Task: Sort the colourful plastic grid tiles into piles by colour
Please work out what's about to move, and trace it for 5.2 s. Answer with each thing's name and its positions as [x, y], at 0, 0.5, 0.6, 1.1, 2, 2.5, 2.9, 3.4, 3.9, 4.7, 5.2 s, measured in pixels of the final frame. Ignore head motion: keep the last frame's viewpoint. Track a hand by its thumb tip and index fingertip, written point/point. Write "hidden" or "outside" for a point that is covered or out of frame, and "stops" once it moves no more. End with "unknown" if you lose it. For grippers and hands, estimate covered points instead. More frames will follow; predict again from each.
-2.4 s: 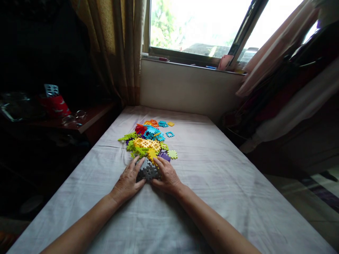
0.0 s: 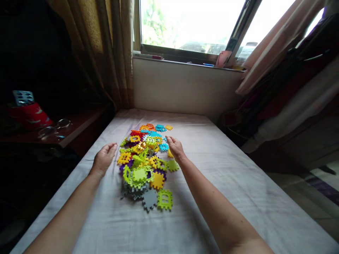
heap of colourful plastic tiles: [145, 161] [145, 161] [145, 161] [145, 163] [143, 165] [143, 167] [146, 168] [149, 163] [151, 159] [149, 163] [149, 163]
lime green open frame tile: hidden hidden hidden hidden hidden hidden hidden hidden [174, 180] [165, 191] [166, 192]
left hand: [118, 145]/[117, 145] [120, 150]/[120, 146] [121, 150]/[120, 146] [125, 153]/[123, 148] [123, 151]/[123, 146] [127, 153]/[125, 145] [130, 162]/[131, 152] [144, 192]/[139, 164] [142, 185]/[140, 168] [115, 172]/[117, 166] [123, 175]/[124, 169]
right hand: [166, 136]/[162, 138] [167, 127]/[172, 126] [165, 125]/[170, 124] [143, 130]/[145, 131] [130, 134]/[133, 125] [138, 142]/[132, 138] [159, 161]/[154, 153] [152, 190]/[154, 163] [176, 164]/[180, 156] [170, 181]/[170, 180] [167, 202]/[169, 187]

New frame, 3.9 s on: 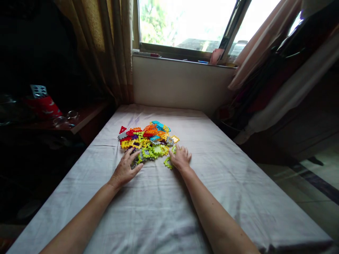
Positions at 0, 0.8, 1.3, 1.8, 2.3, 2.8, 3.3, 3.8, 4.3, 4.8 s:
lime green open frame tile: [169, 162] [161, 169] [161, 170] [191, 153] stops
left hand: [141, 164]/[139, 151] [118, 153]/[120, 150] [125, 155]/[126, 152] [136, 164]/[131, 155] [133, 163]/[131, 155] [131, 163]/[130, 158] [127, 160]/[128, 157] [137, 167]/[138, 160] [138, 145]/[135, 137] [135, 153]/[131, 142]
right hand: [170, 149]/[175, 143] [165, 161]/[165, 161] [162, 177]/[164, 167] [189, 156]/[195, 151] [191, 156]/[198, 151] [192, 157]/[197, 152] [195, 156]/[195, 152] [193, 156]/[191, 152] stops

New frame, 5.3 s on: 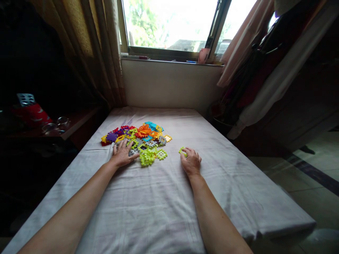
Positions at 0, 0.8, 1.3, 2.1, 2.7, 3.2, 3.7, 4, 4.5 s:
heap of colourful plastic tiles: [138, 141] [135, 144] [135, 147] [132, 148] [129, 149] [131, 148] [135, 147] stops
lime green open frame tile: [183, 151] hidden hidden [183, 151] [183, 151] [183, 151] [183, 151] [184, 149] [185, 144]
left hand: [138, 154]/[133, 142] [119, 147]/[111, 140] [121, 148]/[113, 141] [112, 143]/[111, 140] [118, 145]/[116, 140] [116, 143]/[111, 138] [128, 135]/[126, 132] [114, 141]/[114, 138] [110, 156]/[110, 151]
right hand: [183, 154]/[180, 150] [154, 126]/[158, 122] [144, 129]/[149, 126] [116, 158]/[119, 143] [131, 160]/[133, 145] [156, 138]/[161, 132] [149, 135]/[154, 131] [169, 144]/[170, 140] [183, 147]/[183, 143]

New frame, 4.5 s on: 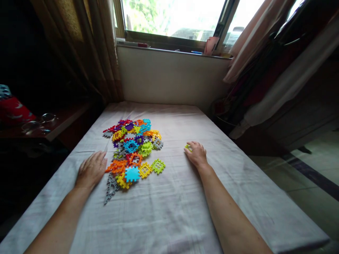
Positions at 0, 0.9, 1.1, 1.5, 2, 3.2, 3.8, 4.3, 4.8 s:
lime green window tile: [158, 167] [161, 160] [180, 146] [187, 146] [186, 141] [188, 142] hidden hidden hidden
lime green cut-out tile: [146, 150] [146, 150] [146, 150] [146, 150] [146, 150] [164, 142] [191, 143] stops
right hand: [185, 150]/[185, 145] [163, 165]/[162, 156] [178, 152]/[180, 146] [187, 151]/[187, 145] [182, 144]/[182, 141] [171, 142]/[169, 143] [203, 143]/[203, 142] [171, 146]/[168, 144] [142, 164]/[143, 155]

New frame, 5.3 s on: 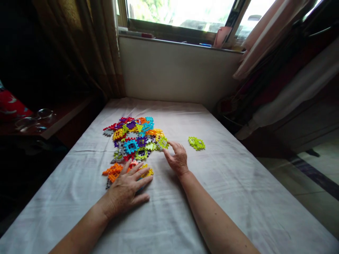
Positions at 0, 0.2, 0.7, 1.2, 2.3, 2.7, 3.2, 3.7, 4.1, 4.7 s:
lime green window tile: [163, 144] [185, 138] [200, 145] [200, 145] hidden hidden hidden hidden hidden hidden
solid lime green tile: hidden [151, 146] [151, 146] [151, 146] [191, 143] stops
solid lime green tile: hidden hidden hidden hidden [156, 146] [156, 146] [155, 146] [154, 145] [153, 149] [200, 140]
left hand: [147, 194]/[153, 179] [138, 178]/[143, 173] [121, 171]/[125, 171] [121, 166]/[122, 157] stops
right hand: [165, 149]/[166, 142] [184, 143]/[186, 138] [197, 144]/[198, 140] [154, 152]/[154, 146] [198, 141]/[196, 139] [167, 147]/[164, 144] [156, 155]/[156, 155] [155, 150]/[155, 145] [152, 153]/[155, 147] [198, 140]/[203, 141]

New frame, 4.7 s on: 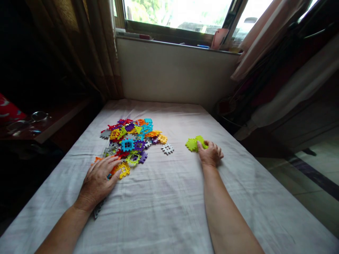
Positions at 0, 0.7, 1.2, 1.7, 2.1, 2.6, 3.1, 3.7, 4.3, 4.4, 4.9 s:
lime green round-hole tile: [133, 159] [132, 160] [144, 155] [155, 158] [151, 164] [202, 150] [202, 152] [202, 152] hidden hidden hidden
lime green open frame tile: hidden hidden hidden hidden hidden hidden hidden [156, 149] [198, 152] [196, 152] [200, 154]
left hand: [120, 170]/[122, 161] [121, 170]/[123, 162] [123, 172]/[126, 168] [124, 174]/[128, 164] [134, 179]/[137, 169] [133, 179]/[135, 175] [119, 170]/[121, 167] [118, 169]/[121, 167] [115, 168]/[119, 166] [112, 167]/[116, 165] [109, 154]/[106, 147]
right hand: [199, 142]/[203, 142] [134, 167]/[135, 160] [153, 156]/[149, 154] [160, 153]/[157, 154] [156, 157]/[154, 157] [207, 147]/[206, 144] [147, 152]/[149, 153] [162, 149]/[160, 150] [202, 149]/[202, 145] [199, 149]/[199, 144] [178, 154]/[174, 152]

